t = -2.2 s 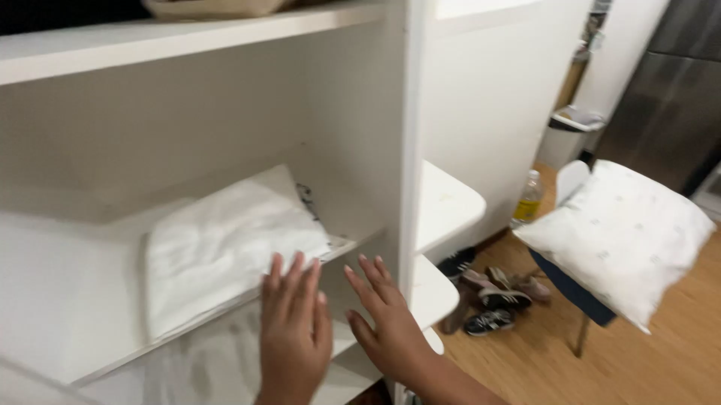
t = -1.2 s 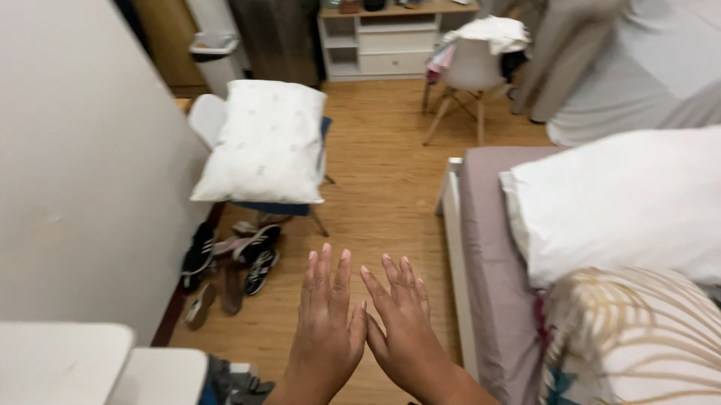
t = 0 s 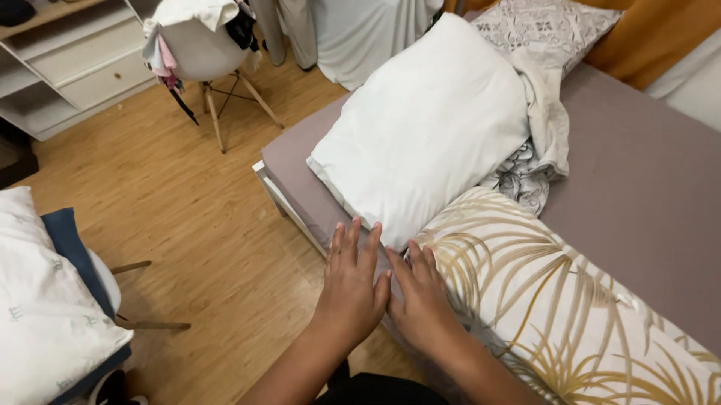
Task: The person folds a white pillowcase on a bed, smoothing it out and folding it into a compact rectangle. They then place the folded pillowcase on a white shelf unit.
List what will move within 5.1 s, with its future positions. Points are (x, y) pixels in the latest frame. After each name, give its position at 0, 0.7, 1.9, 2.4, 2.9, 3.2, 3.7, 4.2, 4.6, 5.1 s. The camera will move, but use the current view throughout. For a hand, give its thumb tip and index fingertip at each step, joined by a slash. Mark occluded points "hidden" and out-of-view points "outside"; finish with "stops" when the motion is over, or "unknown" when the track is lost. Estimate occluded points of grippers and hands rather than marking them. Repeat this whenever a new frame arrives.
white pillow with green logos: hidden hidden (364, 189) (241, 197) (75, 310) outside outside outside outside outside
plain white pillowcase: (426, 129) (426, 129) (424, 107) (346, 105) (217, 177) (93, 259) (67, 321) (86, 325) (104, 326) (101, 343)
left hand: (384, 276)/(374, 228) (345, 261)/(334, 229) (368, 225)/(354, 197) (341, 214)/(322, 173) (185, 230)/(183, 224) (73, 256)/(58, 241) (46, 292)/(42, 282) (57, 319)/(45, 297) (78, 319)/(69, 300) (73, 342)/(54, 327)
right hand: (387, 290)/(391, 250) (372, 288)/(382, 255) (410, 170)/(401, 174) (314, 163)/(306, 172) (150, 216)/(137, 224) (100, 211)/(81, 218) (66, 260)/(53, 271) (54, 310)/(31, 291) (69, 310)/(51, 292) (87, 308)/(81, 301)

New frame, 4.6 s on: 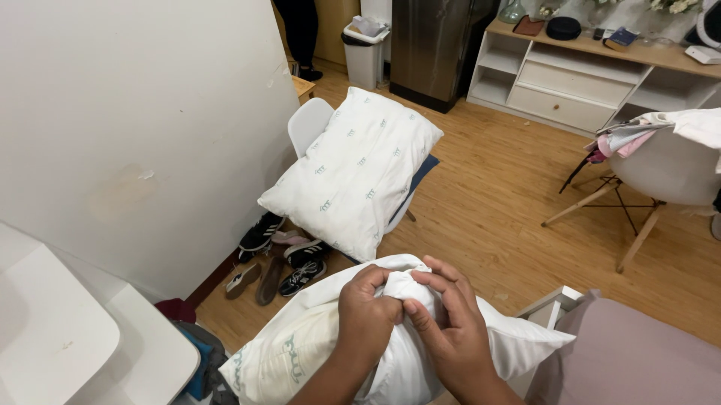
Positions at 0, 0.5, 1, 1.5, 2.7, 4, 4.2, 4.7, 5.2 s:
white pillow with green logos: (293, 354) (280, 361) (253, 375) (235, 388) (348, 348) (359, 374) (383, 347) (380, 309) (410, 301)
plain white pillowcase: (406, 343) (388, 341) (361, 347) (337, 357) (393, 348) (397, 401) (376, 402) (363, 390) (305, 372)
left hand: (398, 302)/(408, 283) (381, 310)/(386, 287) (353, 309)/(359, 285) (336, 319)/(346, 290) (361, 295)/(356, 275) (379, 284)/(368, 253) (380, 302)/(356, 242) (298, 277)/(300, 271) (324, 276)/(345, 275)
right hand: (408, 305)/(414, 278) (407, 301)/(408, 287) (391, 292)/(380, 287) (374, 300)/(362, 283) (425, 276)/(420, 279) (368, 333)/(386, 264) (401, 301)/(406, 285) (440, 270)/(444, 249) (391, 310)/(401, 264)

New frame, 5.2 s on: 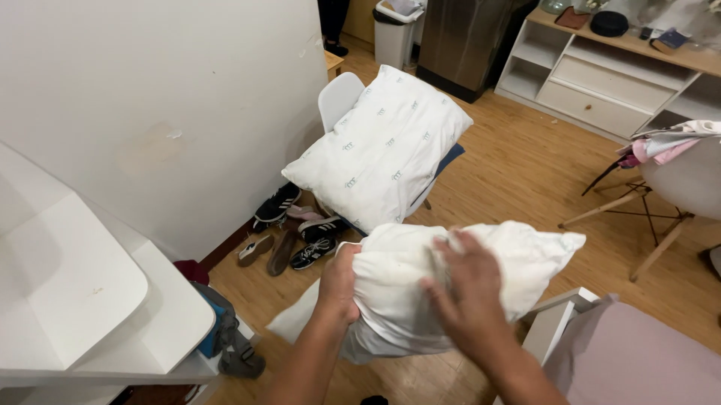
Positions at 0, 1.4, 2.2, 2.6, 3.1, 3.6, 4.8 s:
white pillow with green logos: (439, 279) (477, 330) (461, 313) (449, 320) (466, 317) (438, 298) (347, 287)
plain white pillowcase: (338, 332) (358, 352) (376, 366) (332, 353) (360, 307) (359, 324) (465, 367)
left hand: (357, 245)/(375, 247) (380, 263)/(374, 250) (334, 321)/(339, 307) (311, 314)/(309, 301) (411, 350)/(413, 345) (477, 372)/(445, 311) (399, 331)/(404, 324)
right hand: (425, 284)/(440, 241) (434, 299)/(453, 299) (439, 322)/(462, 314) (467, 299)/(489, 289) (440, 270)/(462, 269) (403, 257)/(430, 258) (476, 315)/(471, 309)

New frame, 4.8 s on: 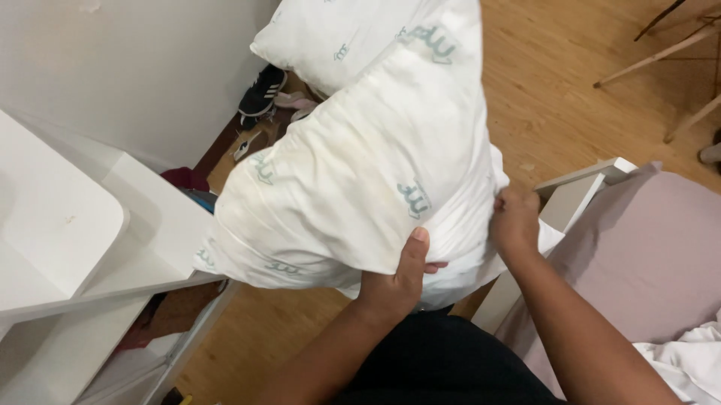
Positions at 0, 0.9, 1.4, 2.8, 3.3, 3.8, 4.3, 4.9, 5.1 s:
white pillow with green logos: (360, 180) (375, 114) (545, 125) (488, 194) (489, 204) (486, 209) (497, 195) (501, 233) (490, 240)
plain white pillowcase: (484, 259) (483, 217) (454, 262) (303, 254) (315, 239) (309, 239) (311, 230) (322, 208) (328, 198)
left hand: (424, 229)/(428, 220) (458, 161)/(468, 174) (497, 176)/(500, 189) (342, 207)/(345, 198) (399, 210)/(408, 201) (399, 211)/(407, 206) (402, 205)/(407, 200) (392, 201)/(397, 189) (391, 197)/(396, 185)
right hand: (503, 208)/(499, 202) (392, 242)/(392, 225) (418, 238)/(417, 230) (449, 241)/(461, 245) (427, 236)/(424, 202) (406, 246)/(421, 206) (417, 236)/(417, 210) (421, 238)/(419, 232) (421, 241)/(418, 233)

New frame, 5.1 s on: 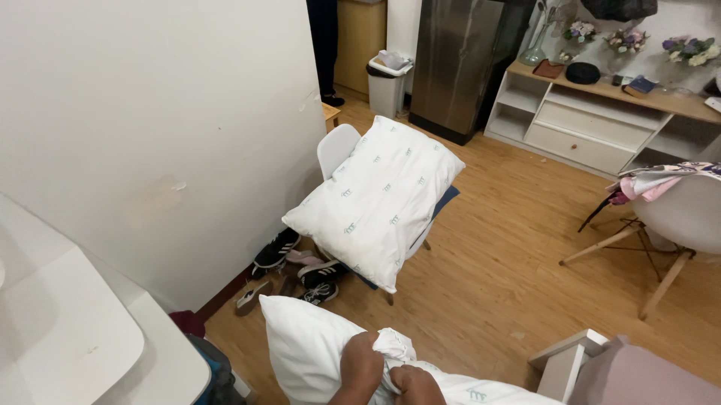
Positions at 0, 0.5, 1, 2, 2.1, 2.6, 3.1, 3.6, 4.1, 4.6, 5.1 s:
white pillow with green logos: (467, 392) (469, 384) (470, 386) (420, 362) (420, 364) (439, 380) (422, 381) (437, 374) (405, 384) (408, 387) (450, 367)
plain white pillowcase: (313, 351) (309, 345) (307, 346) (313, 331) (313, 327) (320, 349) (315, 354) (334, 369) (311, 373) (326, 378) (354, 370)
left hand: (372, 348)/(376, 337) (371, 345)/(372, 332) (366, 345)/(370, 332) (307, 311)/(309, 295) (318, 314)/(319, 298) (381, 366)/(343, 325) (318, 341)/(315, 327) (353, 321)/(355, 322) (392, 346)/(399, 346) (300, 341)/(304, 353) (338, 351)/(323, 324)
right hand: (403, 396)/(399, 387) (401, 390)/(401, 381) (398, 392)/(401, 382) (447, 369)/(437, 367) (449, 373)/(439, 368) (433, 383)/(434, 377) (435, 389)/(437, 383) (462, 372)/(463, 361) (412, 390)/(418, 374) (445, 367)/(435, 355) (499, 343)/(493, 344)

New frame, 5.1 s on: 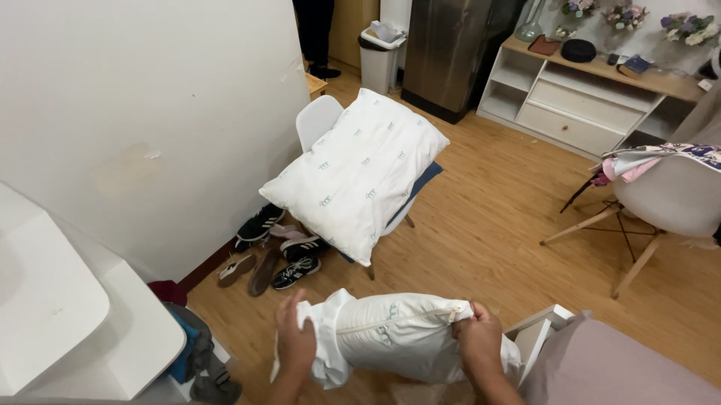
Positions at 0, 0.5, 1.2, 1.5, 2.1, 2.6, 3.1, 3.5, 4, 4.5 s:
white pillow with green logos: (411, 337) (434, 328) (441, 270) (417, 210) (369, 162) (374, 158) (374, 143) (365, 164) (361, 159) (367, 173)
plain white pillowcase: (318, 340) (319, 341) (347, 302) (346, 252) (324, 237) (341, 243) (350, 247) (356, 249) (358, 234) hidden
left hand: (303, 321)/(289, 295) (409, 360)/(381, 295) (427, 279)/(430, 274) (400, 212)/(404, 202) (336, 163)/(361, 165) (338, 145)/(357, 148) (311, 168)/(308, 171) (297, 232)/(290, 241) (330, 205)/(287, 219) (330, 227)/(297, 227)
right hand: (461, 315)/(455, 316) (467, 301)/(472, 299) (462, 231)/(476, 237) (450, 196)/(454, 190) (437, 187)/(455, 155) (444, 167)/(436, 166) (405, 94)/(399, 93) (370, 164)/(369, 147) (374, 167)/(364, 150) (400, 160)/(393, 146)

